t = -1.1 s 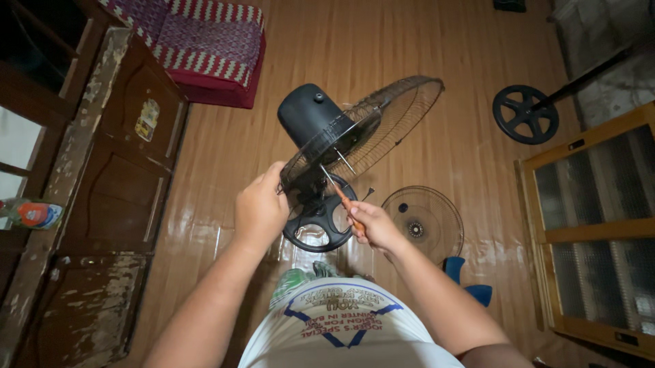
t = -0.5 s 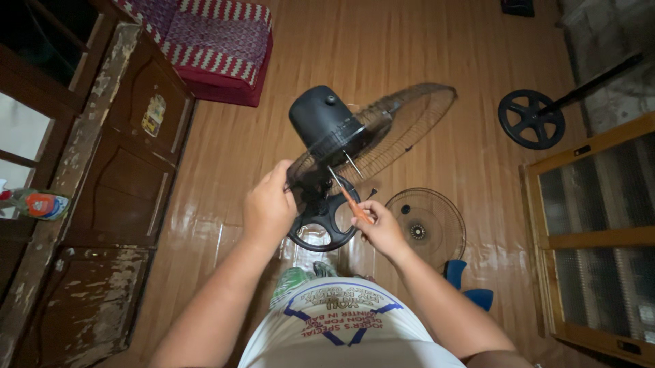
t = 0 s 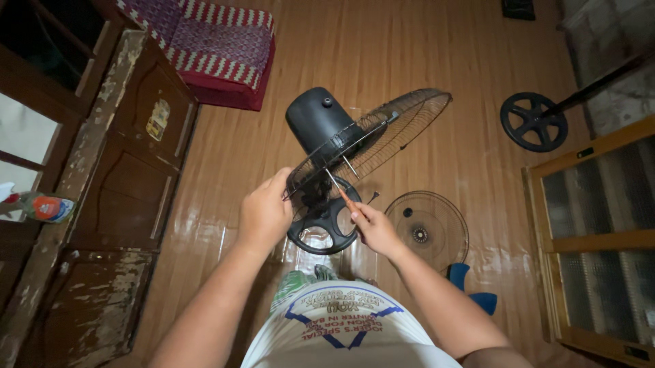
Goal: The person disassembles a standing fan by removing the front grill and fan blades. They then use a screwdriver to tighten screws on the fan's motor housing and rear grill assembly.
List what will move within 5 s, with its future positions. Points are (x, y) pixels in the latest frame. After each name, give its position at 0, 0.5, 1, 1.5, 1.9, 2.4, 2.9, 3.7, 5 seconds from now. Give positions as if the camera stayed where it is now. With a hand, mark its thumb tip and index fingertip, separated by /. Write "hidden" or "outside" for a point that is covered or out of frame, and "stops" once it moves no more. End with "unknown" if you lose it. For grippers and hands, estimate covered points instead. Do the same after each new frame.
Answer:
orange-handled screwdriver: (345, 197) (346, 200) (344, 202) (370, 206) (357, 197) (357, 196) (357, 196) (360, 204) (357, 205)
left hand: (283, 194)/(292, 170) (282, 191)/(292, 168) (281, 190)/(289, 165) (277, 190)/(283, 163) (277, 191)/(282, 162) (275, 189)/(282, 161) (276, 192)/(283, 163) stops
right hand: (353, 213)/(347, 209) (359, 208)/(345, 208) (358, 212)/(343, 212) (377, 225)/(375, 216) (361, 213)/(361, 202) (362, 213)/(362, 203) (360, 213)/(360, 203) (370, 210)/(362, 211) (368, 216)/(367, 214)

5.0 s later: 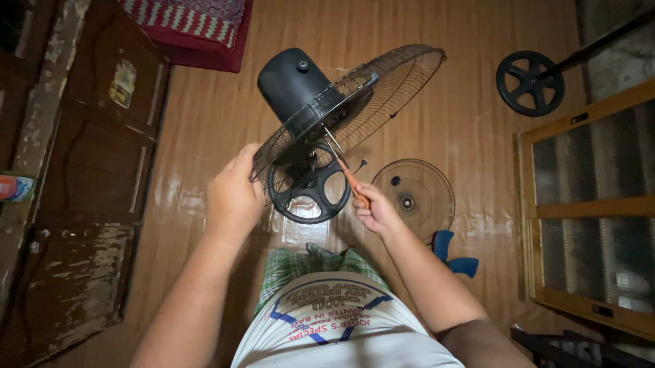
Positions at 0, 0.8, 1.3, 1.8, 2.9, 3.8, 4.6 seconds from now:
orange-handled screwdriver: (348, 176) (349, 172) (344, 172) (346, 176) (343, 168) (345, 172) (367, 241)
black wire rear fan grill: (348, 111) (348, 112) (343, 112) (345, 114) (340, 113) (336, 104) (319, 131)
left hand: (252, 173)/(260, 144) (251, 175)/(259, 146) (252, 175)/(258, 148) (254, 176)/(259, 148) (251, 175)/(257, 146) (242, 174)/(247, 142) (220, 151)/(228, 131)
right hand: (360, 187)/(358, 185) (365, 181)/(361, 183) (353, 184)/(350, 180) (353, 183)/(345, 181) (347, 172)/(343, 181) (350, 173)/(342, 182) (358, 245)/(364, 247)

